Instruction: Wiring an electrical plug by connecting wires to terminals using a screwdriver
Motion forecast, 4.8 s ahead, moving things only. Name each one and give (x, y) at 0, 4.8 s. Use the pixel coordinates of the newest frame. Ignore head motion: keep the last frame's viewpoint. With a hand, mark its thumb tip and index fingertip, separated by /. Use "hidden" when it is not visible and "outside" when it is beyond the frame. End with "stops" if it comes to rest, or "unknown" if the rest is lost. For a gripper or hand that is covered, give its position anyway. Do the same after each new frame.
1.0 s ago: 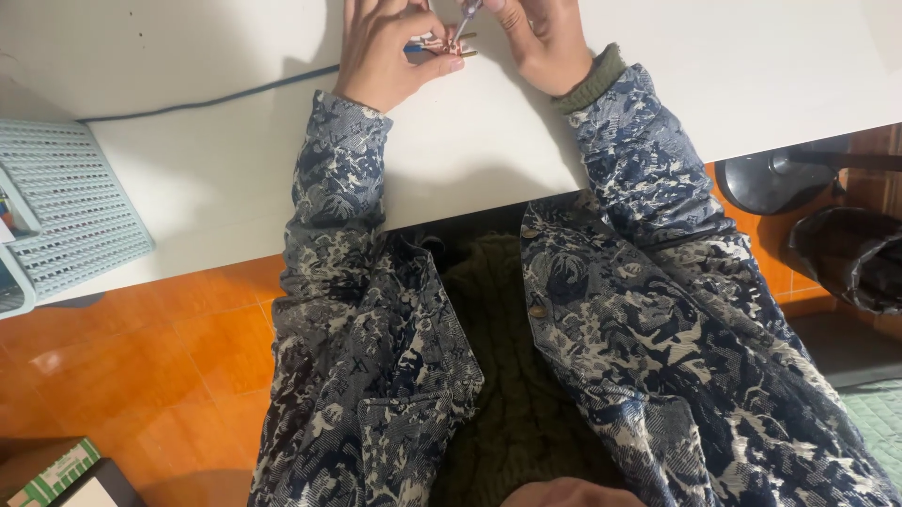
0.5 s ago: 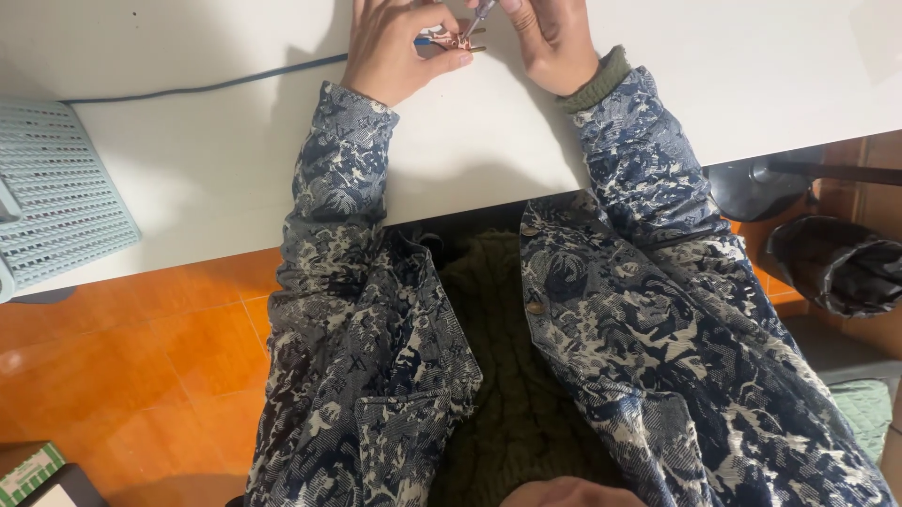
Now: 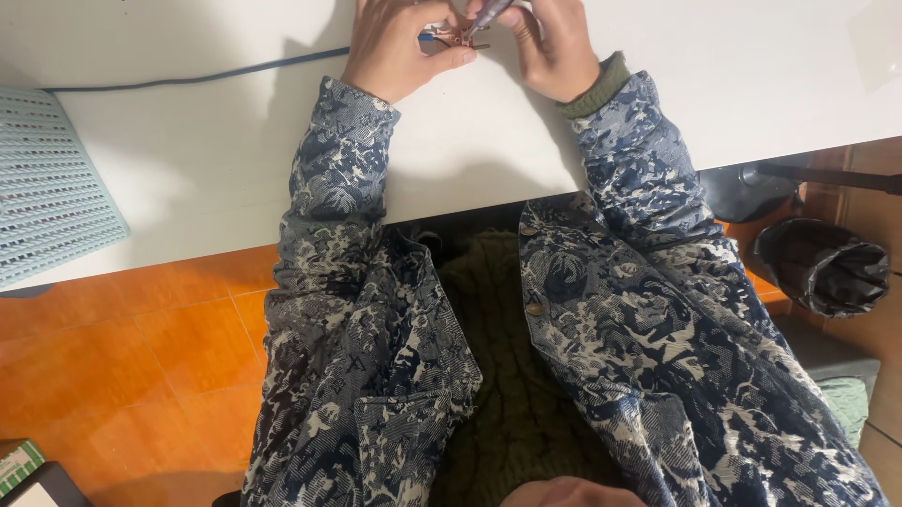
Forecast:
left hand: (472, 51)/(452, 36) outside
right hand: (502, 6)/(478, 6) (456, 33)/outside

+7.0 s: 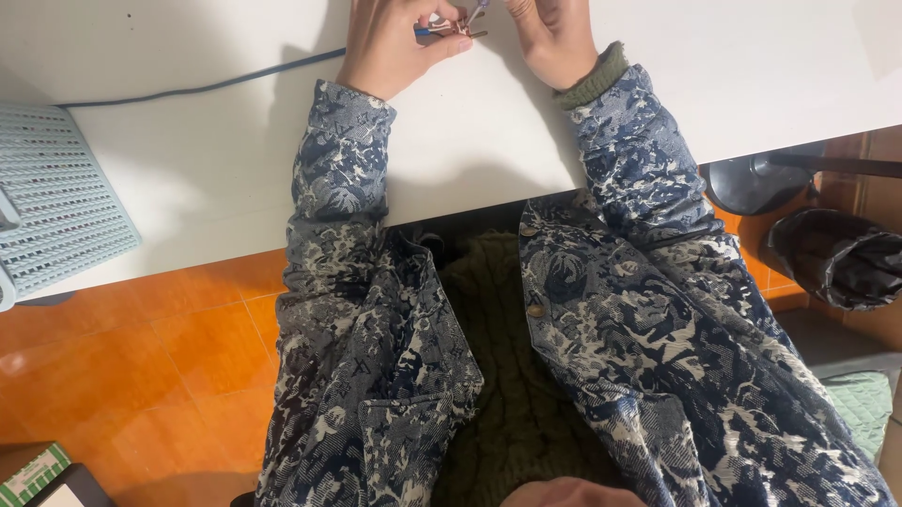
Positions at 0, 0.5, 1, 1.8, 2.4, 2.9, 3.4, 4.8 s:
clear-handled screwdriver: hidden hidden outside outside (474, 4) (476, 2) outside outside
left hand: (467, 41)/(450, 26) (465, 39)/(441, 30) (468, 37)/(437, 41) (467, 44)/(452, 17) (460, 35)/(452, 21) (466, 36)/(451, 22) (465, 39)/(456, 22) outside

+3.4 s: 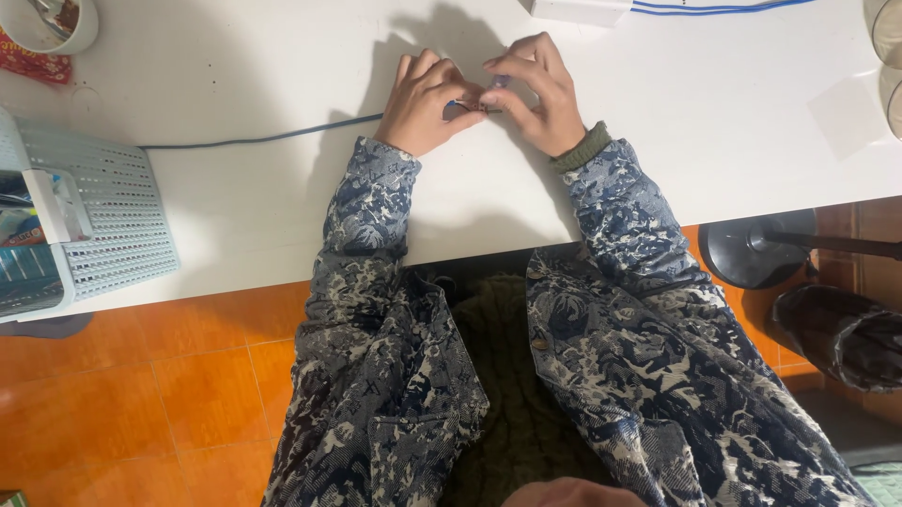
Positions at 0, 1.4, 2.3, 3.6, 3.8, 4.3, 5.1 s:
clear-handled screwdriver: (499, 85) (532, 73) (500, 105) (492, 87) (492, 87) (509, 74) (518, 86)
pink two-pin plug body: (474, 101) (477, 110) (473, 114) (465, 95) (467, 95) (482, 81) (487, 70)
pink plug cover: hidden (504, 73) (475, 110) (465, 91) (467, 90) (482, 78) (486, 67)
left hand: (484, 115)/(477, 102) (449, 69)/(436, 74) (461, 82)/(452, 85) (465, 88)/(471, 80) (463, 86)/(472, 77) (478, 86)/(482, 73) (474, 70)/(474, 56)
right hand: (488, 95)/(487, 64) (496, 89)/(501, 66) (475, 123)/(489, 98) (465, 110)/(477, 76) (466, 108)/(478, 72) (476, 95)/(488, 69) (490, 83)/(503, 78)

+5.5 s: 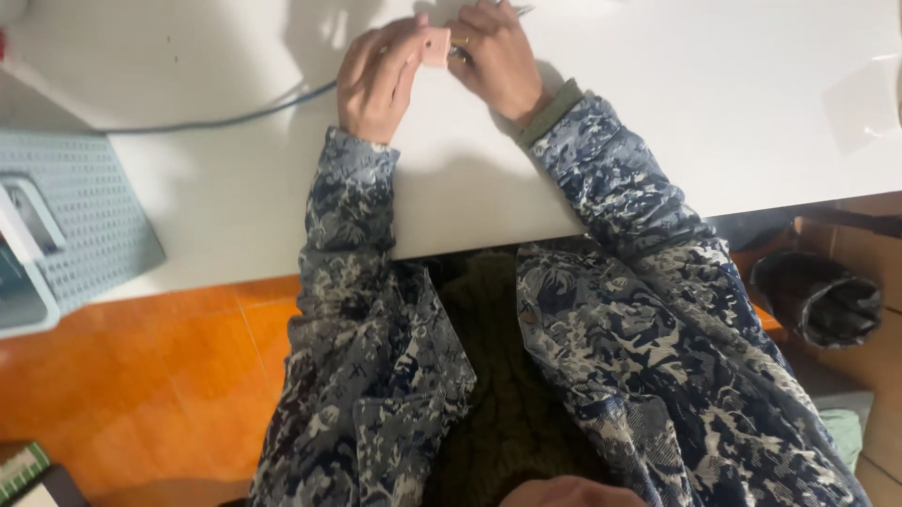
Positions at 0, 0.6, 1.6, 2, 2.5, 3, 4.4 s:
clear-handled screwdriver: (462, 54) (519, 2) (482, 32) (515, 25) (481, 34) (483, 12) (450, 11)
pink two-pin plug body: (435, 49) (438, 32) (442, 45) outside (435, 3) outside outside
pink plug cover: (434, 46) (436, 29) (442, 41) outside (431, 2) outside outside
dark blue cable: (247, 117) (228, 94) (219, 95) (224, 102) (223, 133) (225, 136) (236, 146)
left hand: (413, 43)/(416, 27) (405, 13)/(427, 6) (421, 38)/(426, 32) (415, 12)/outside (445, 32)/outside (431, 21)/outside outside
right hand: (438, 50)/(445, 47) outside (449, 16)/(440, 27) (488, 6)/(471, 10) (461, 1)/(452, 9) (448, 3)/outside (444, 14)/(447, 2)

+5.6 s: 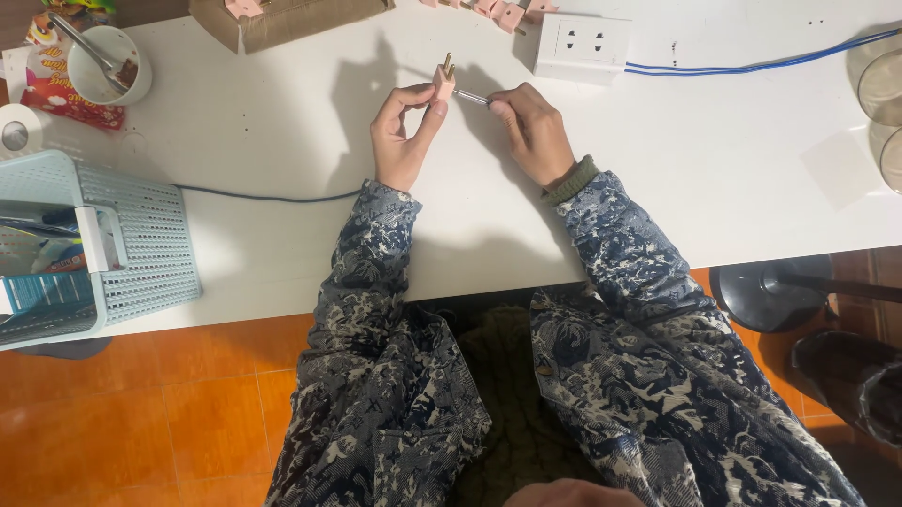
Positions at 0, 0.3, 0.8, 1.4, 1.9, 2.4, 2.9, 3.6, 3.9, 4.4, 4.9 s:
pink two-pin plug body: (443, 85) (443, 83) (445, 84) (426, 75) (437, 81) stops
pink plug cover: (445, 86) (446, 86) (448, 87) (427, 77) (438, 82) stops
left hand: (441, 103)/(433, 98) (441, 104)/(432, 97) (443, 105)/(434, 96) (418, 88)/(420, 74) (427, 93)/(433, 75) (436, 99)/(435, 89) stops

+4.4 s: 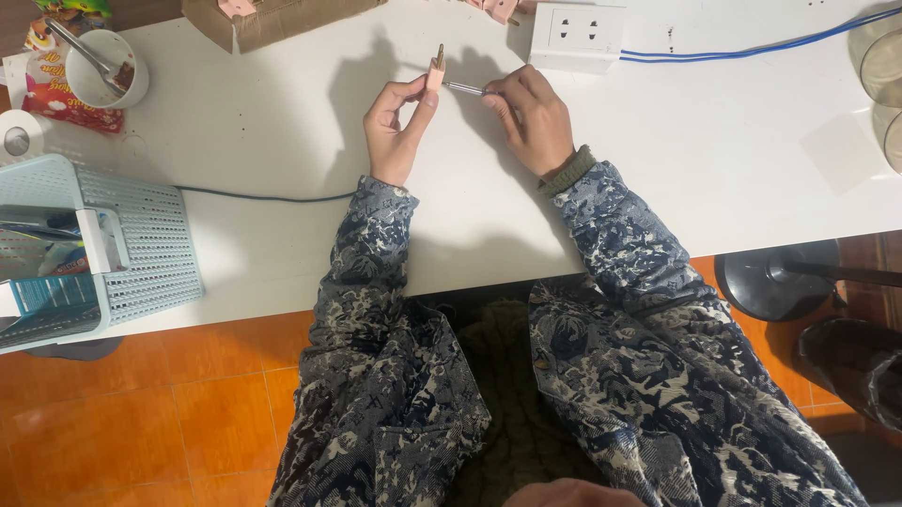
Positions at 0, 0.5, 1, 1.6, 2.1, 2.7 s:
clear-handled screwdriver: (479, 92) (484, 92) (480, 91) (485, 93) (464, 95) (460, 88)
pink two-pin plug body: (434, 77) (435, 78) (434, 77) (433, 77) (425, 72) (411, 68)
pink plug cover: (435, 79) (436, 80) (435, 78) (435, 78) (426, 73) (412, 69)
left hand: (433, 95)/(428, 85) (433, 95)/(428, 84) (431, 94)/(427, 83) (432, 95)/(426, 87) (425, 89)/(421, 82) (402, 89)/(404, 79)
right hand: (489, 96)/(491, 91) (489, 96)/(491, 91) (487, 99)/(489, 90) (485, 101)/(484, 87) (472, 101)/(470, 109) (470, 92)/(471, 87)

